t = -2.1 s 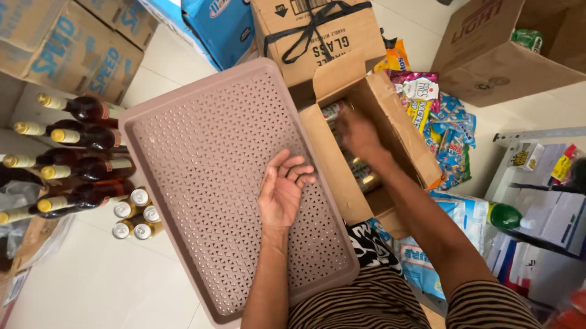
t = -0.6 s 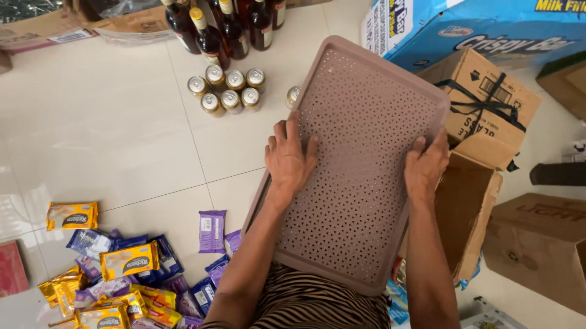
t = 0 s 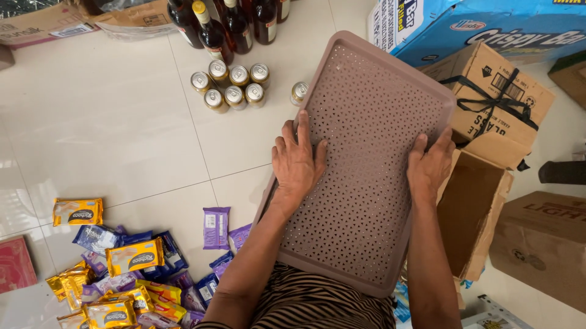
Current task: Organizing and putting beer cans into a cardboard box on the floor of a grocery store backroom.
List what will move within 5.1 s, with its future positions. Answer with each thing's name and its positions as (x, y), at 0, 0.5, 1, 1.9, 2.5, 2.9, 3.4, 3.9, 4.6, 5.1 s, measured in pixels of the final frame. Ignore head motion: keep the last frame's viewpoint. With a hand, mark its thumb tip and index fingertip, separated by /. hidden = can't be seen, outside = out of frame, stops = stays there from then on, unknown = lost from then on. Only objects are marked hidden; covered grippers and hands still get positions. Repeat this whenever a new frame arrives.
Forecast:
mauve perforated plastic tray: (359, 166) (356, 170) (358, 164) (368, 132) (371, 133) (363, 155) (362, 187) stops
gold beer can: (299, 93) (299, 93) (299, 93) (299, 93) (289, 93) (241, 69) (341, 103) (373, 145) (380, 141) (372, 147)
left hand: (324, 146)/(301, 112) (332, 148)/(301, 116) (334, 154)/(299, 114) (299, 108)/(291, 76) (298, 99)/(289, 81) (248, 78)/(225, 60) (314, 86)/(323, 73) (344, 100)/(381, 120) (363, 112)/(389, 129) (355, 110)/(384, 132)
right hand: (422, 137)/(450, 127) (428, 139)/(448, 133) (420, 140)/(447, 133) (349, 144)/(353, 136) (349, 145)/(352, 137) (345, 149)/(352, 136) (360, 161)/(362, 147) (398, 165)/(405, 135) (363, 155)/(413, 131) (371, 137)/(408, 118)

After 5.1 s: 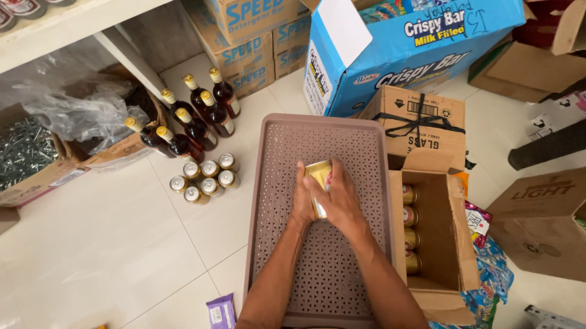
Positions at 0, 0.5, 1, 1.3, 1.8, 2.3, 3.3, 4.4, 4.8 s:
gold beer can: (320, 187) (320, 194) (332, 193) (330, 193) (328, 193) (321, 189) (322, 200) (325, 180) (325, 187)
left hand: (299, 165)/(329, 174) (300, 164)/(328, 174) (311, 166)/(335, 177) (336, 186)/(332, 170) (307, 166)/(332, 180) (306, 169)/(330, 171) (301, 170)/(328, 178) (314, 170)/(335, 165) (308, 169)/(331, 169)
right hand: (309, 179)/(336, 157) (324, 163)/(323, 152) (325, 204)/(352, 180) (353, 194)/(350, 181) (321, 207)/(349, 183) (311, 205)/(328, 174) (316, 174)/(315, 166) (314, 194)/(332, 162) (322, 155)/(332, 138)

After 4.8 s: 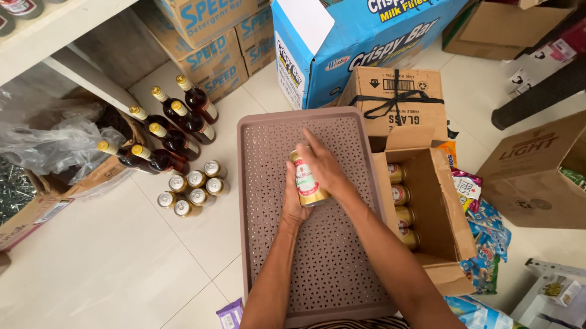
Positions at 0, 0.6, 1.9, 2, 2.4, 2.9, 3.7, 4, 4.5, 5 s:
gold beer can: (308, 178) (301, 170) (305, 177) (303, 177) (298, 170) (296, 171) (304, 178) (305, 177) (312, 173) (298, 177)
left hand: (288, 164)/(312, 159) (282, 162)/(311, 162) (280, 164)/(306, 158) (279, 164)/(307, 159) (278, 163)/(308, 155) (278, 167)/(301, 151) (278, 163)/(305, 158) (278, 164)/(308, 162) (290, 163)/(314, 164) (279, 164)/(305, 154)
right hand: (298, 147)/(307, 127) (299, 192)/(309, 159) (301, 151)/(304, 134) (302, 154)/(309, 136) (295, 180)/(306, 149) (276, 169)/(280, 143) (293, 146)/(288, 141) (301, 165)/(312, 141) (302, 184)/(329, 154) (285, 172)/(297, 138)

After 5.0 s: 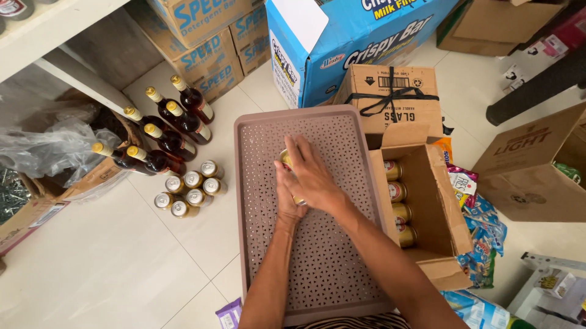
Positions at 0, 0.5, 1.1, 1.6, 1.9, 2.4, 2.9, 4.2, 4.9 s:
gold beer can: (294, 175) (307, 178) (297, 172) (294, 171) (290, 171) (295, 178) (300, 175) (325, 181) (395, 169)
left hand: (275, 163)/(301, 152) (282, 163)/(308, 165) (273, 163)/(302, 161) (270, 166)/(290, 146) (269, 165)/(289, 145) (268, 164)/(296, 148) (277, 164)/(306, 164) (295, 172)/(305, 160) (293, 169)/(306, 159)
right hand: (281, 171)/(292, 137) (307, 151)/(302, 140) (296, 189)/(313, 156) (282, 186)/(279, 147) (279, 187)/(274, 147) (275, 175)/(269, 150) (289, 181)/(306, 144) (322, 181)/(342, 151) (387, 171)/(410, 148)

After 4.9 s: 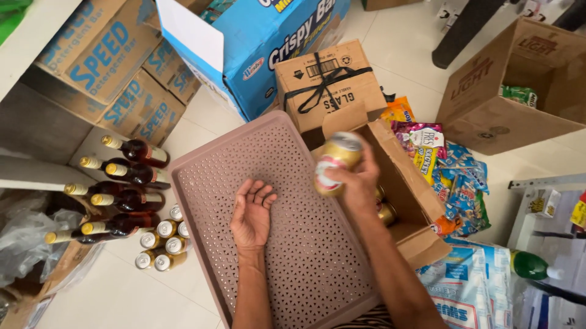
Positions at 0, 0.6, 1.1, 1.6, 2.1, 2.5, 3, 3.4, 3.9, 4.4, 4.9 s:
gold beer can: (337, 164) (363, 160) (356, 155) (352, 157) (355, 161) (353, 155) (349, 155) (352, 155) stops
right hand: (328, 170)/(346, 137) (351, 166)/(378, 141) (348, 158)/(362, 141) (352, 157)/(351, 150) (359, 156)/(357, 151) (359, 152)/(355, 145) (351, 152)/(344, 154) (344, 156)/(342, 163) (339, 156)/(334, 160) (341, 156)/(338, 168) (350, 159)/(345, 166)

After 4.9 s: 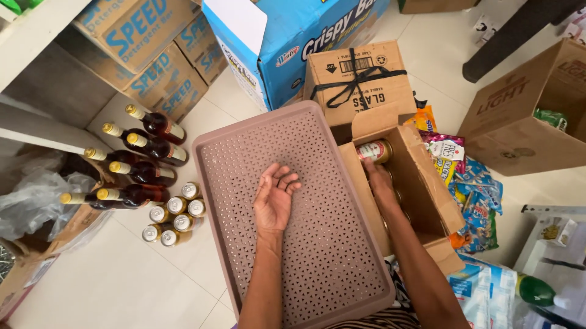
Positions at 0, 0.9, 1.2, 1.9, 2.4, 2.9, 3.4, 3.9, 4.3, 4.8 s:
mauve perforated plastic tray: (290, 216) (283, 223) (279, 224) (277, 221) (275, 213) (273, 201) (276, 189) (279, 182) (275, 183) (283, 208)
gold beer can: (197, 208) (197, 208) (197, 208) (197, 208) (197, 208) (197, 208) (197, 208) (195, 207) (202, 218) (118, 268)
left hand: (266, 178)/(276, 165) (265, 176)/(274, 164) (267, 177)/(275, 164) (268, 179)/(275, 170) (163, 225)/(162, 216) (207, 216)/(186, 211) (207, 212)/(178, 203) (211, 213)/(193, 205) (215, 222)/(196, 221) (129, 279)/(105, 280)
right hand: (368, 158)/(361, 166) (338, 177)/(349, 169) (336, 179)/(349, 177) (338, 180)/(349, 175) (341, 180)/(350, 175) (348, 176)/(349, 171) (350, 175)/(353, 174) (352, 172)/(354, 172) (348, 171)/(352, 174) (354, 180)/(357, 177)

